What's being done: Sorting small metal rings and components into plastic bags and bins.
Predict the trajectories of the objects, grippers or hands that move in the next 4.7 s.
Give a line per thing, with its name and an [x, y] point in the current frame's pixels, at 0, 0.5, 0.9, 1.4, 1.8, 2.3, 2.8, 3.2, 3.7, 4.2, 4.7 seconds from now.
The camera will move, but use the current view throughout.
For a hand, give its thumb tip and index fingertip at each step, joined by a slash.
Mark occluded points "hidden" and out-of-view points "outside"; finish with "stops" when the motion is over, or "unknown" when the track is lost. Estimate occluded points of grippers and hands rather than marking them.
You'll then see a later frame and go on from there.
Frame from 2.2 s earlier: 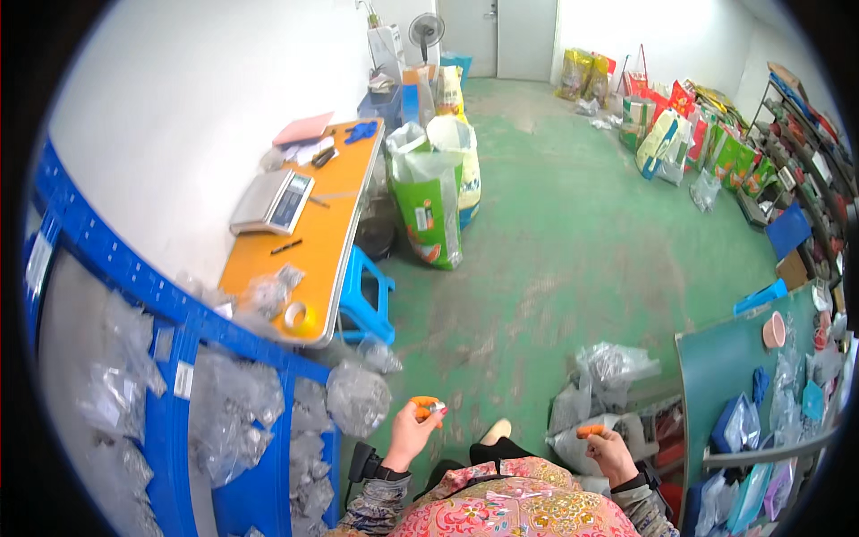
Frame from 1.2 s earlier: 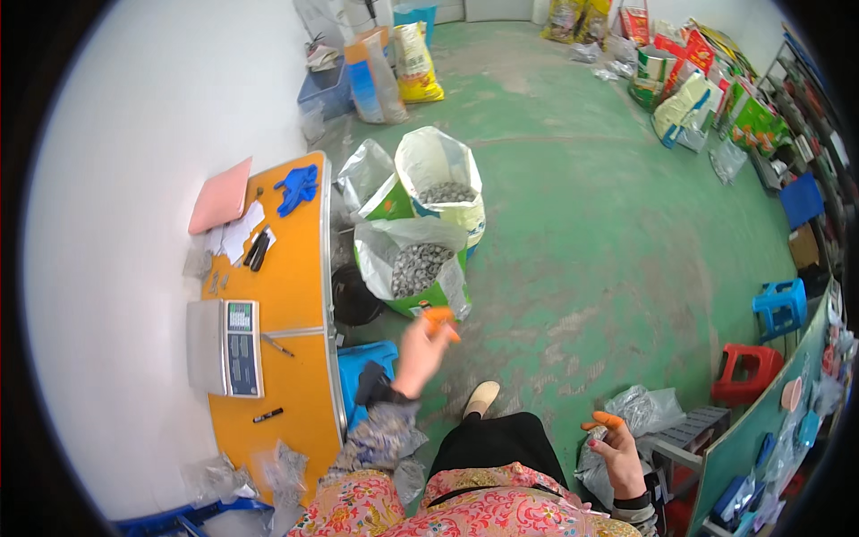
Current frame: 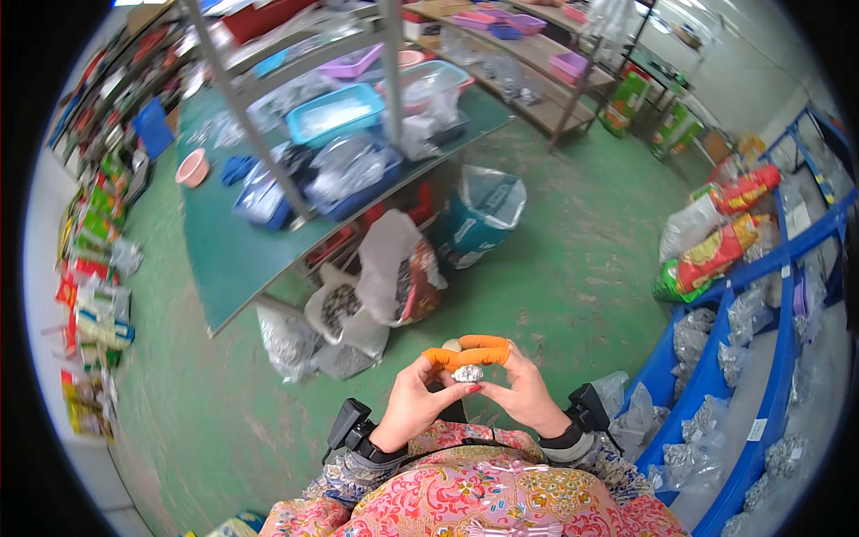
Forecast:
small silver metal fitting: [467, 373] [576, 245] [625, 183] [604, 116] [574, 81] [535, 51] [483, 30] [438, 19] [365, 25] [320, 47] [320, 47]
left hand: [471, 383]/[462, 356] [581, 242]/[581, 222] [631, 182]/[620, 167] [609, 114]/[601, 111] [579, 79]/[570, 77] [541, 50]/[531, 48] [482, 23]/[480, 27] [436, 16]/[434, 22] [394, 30]/[392, 35] [381, 37]/[381, 40] [376, 33]/[376, 37]
right hand: [474, 384]/[468, 354] [592, 236]/[591, 212] [636, 177]/[630, 159] [612, 107]/[602, 100] [579, 72]/[568, 69] [539, 41]/[529, 39] [486, 25]/[475, 22] [442, 16]/[433, 15] [371, 16]/[362, 16] [338, 41]/[332, 40] [337, 51]/[333, 50]

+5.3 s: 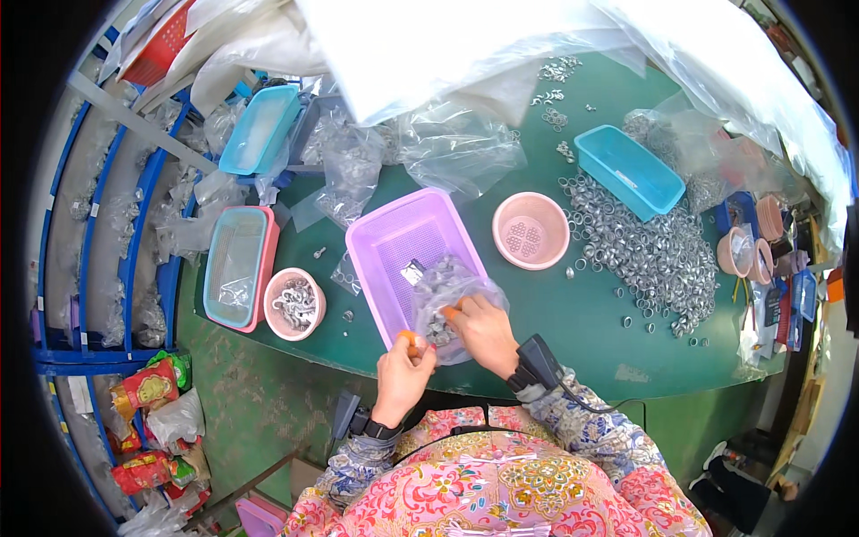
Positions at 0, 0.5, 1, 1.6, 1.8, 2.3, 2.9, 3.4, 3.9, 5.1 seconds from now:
clear plastic bag of metal parts: [451, 311] [440, 300] [432, 262] [593, 427] [586, 447] [536, 505] outside [343, 507] [322, 502] [317, 459]
left hand: [433, 346]/[420, 349] [416, 345]/[405, 324] [326, 276]/[328, 269] [523, 372]/[527, 368] [562, 429]/[598, 408] [553, 500]/[561, 503] outside [488, 523]/[492, 526] [448, 522]/[448, 523] [383, 452]/[392, 449]
right hand: [456, 327]/[446, 311] [471, 298]/[507, 257] [452, 279]/[444, 265] [596, 471]/[590, 469] [603, 486]/[602, 483] outside/[571, 536] outside [326, 523]/[331, 516] [299, 514]/[305, 507] [306, 473]/[302, 471]

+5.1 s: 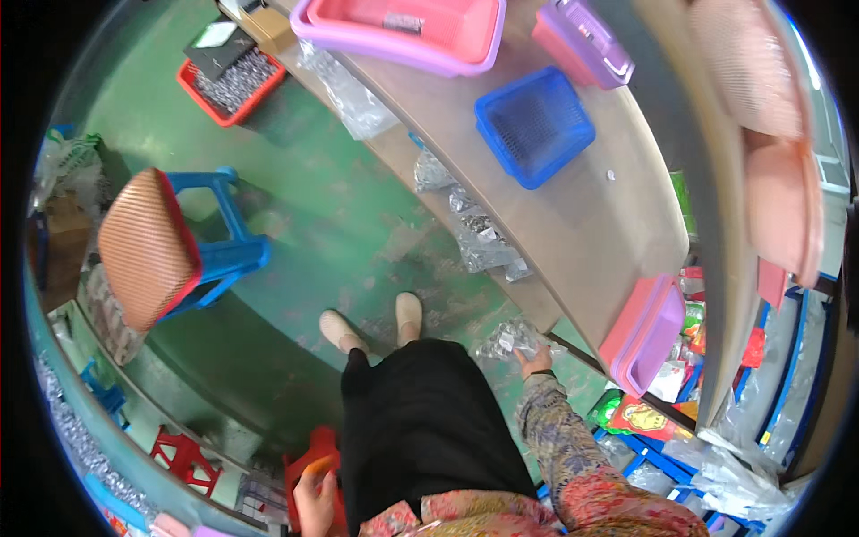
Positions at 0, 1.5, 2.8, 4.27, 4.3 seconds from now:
left hand: [336, 473]/[328, 456] [280, 501]/[268, 490] [227, 473]/[220, 481] [231, 464]/[247, 481] [231, 463]/[247, 480]
right hand: [537, 341]/[544, 337] [323, 381]/[322, 385] [174, 371]/[179, 366] [122, 242]/[129, 248] [122, 243]/[129, 249]

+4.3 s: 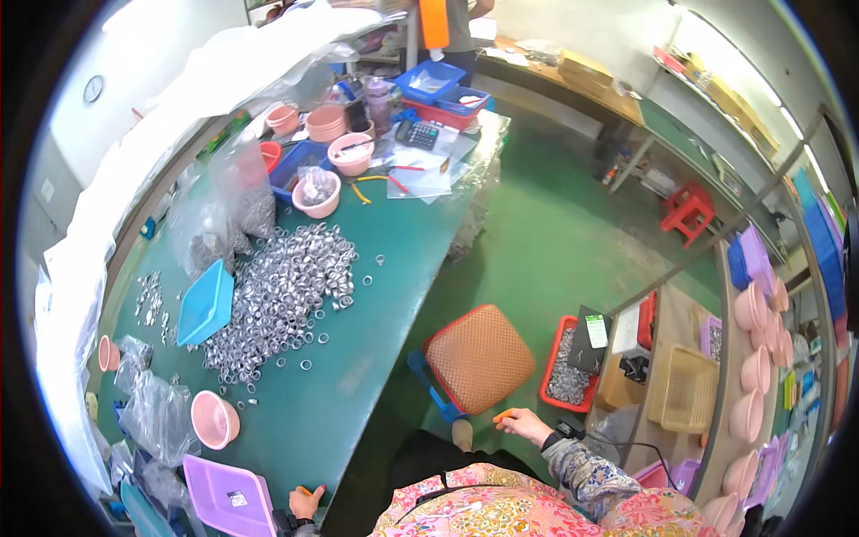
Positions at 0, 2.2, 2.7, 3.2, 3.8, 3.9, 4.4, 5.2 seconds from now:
turquoise rectangular plastic basket: [205, 302] [205, 302] [205, 302] [205, 302] [192, 337] [202, 338] [210, 498] [202, 495]
left hand: [324, 490]/[308, 498] [442, 388]/[432, 388] [356, 409]/[342, 408] [226, 348]/[233, 356] [218, 364]/[227, 371] [230, 378]/[238, 384] [260, 529]/[266, 532] [300, 460]/[301, 457]
right hand: [500, 422]/[494, 422] [586, 368]/[581, 370] [498, 314]/[492, 315] [489, 294]/[485, 296] [463, 252]/[459, 255] [463, 249]/[459, 253] [397, 271]/[395, 275] [374, 262]/[389, 248]

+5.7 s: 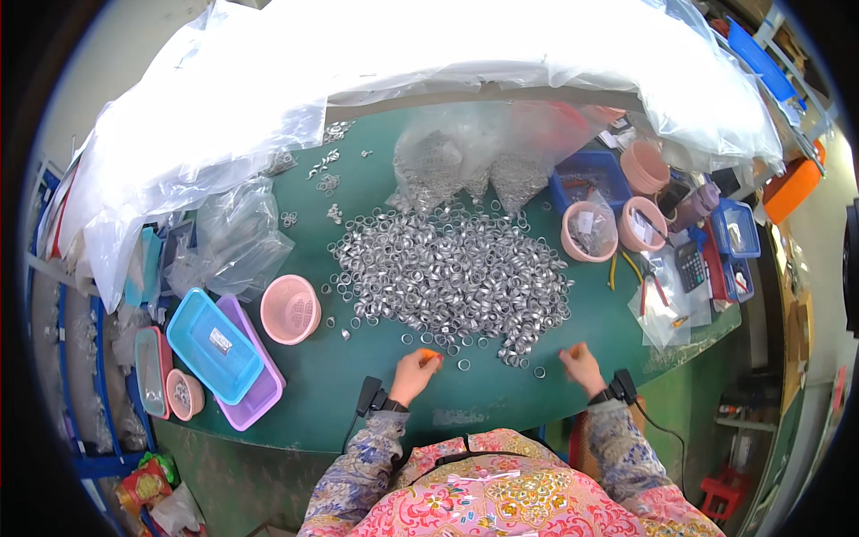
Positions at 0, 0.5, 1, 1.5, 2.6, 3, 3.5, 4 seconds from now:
pile of silver metal rings: [454, 277] [456, 275] [441, 273] [444, 301] [469, 288] stops
left hand: [439, 361]/[436, 360] [472, 348]/[458, 343] [367, 288]/[360, 282] [361, 271]/[345, 264] [374, 327]/[355, 307] [402, 355]/[376, 335] [373, 382]/[353, 364] [220, 416]/[214, 405]
right hand: [556, 355]/[568, 355] [496, 337]/[502, 339] [496, 285]/[492, 276] [376, 249]/[376, 235] [541, 274]/[532, 258] [557, 312]/[539, 293] [243, 102]/[206, 45] [301, 64]/[298, 35]

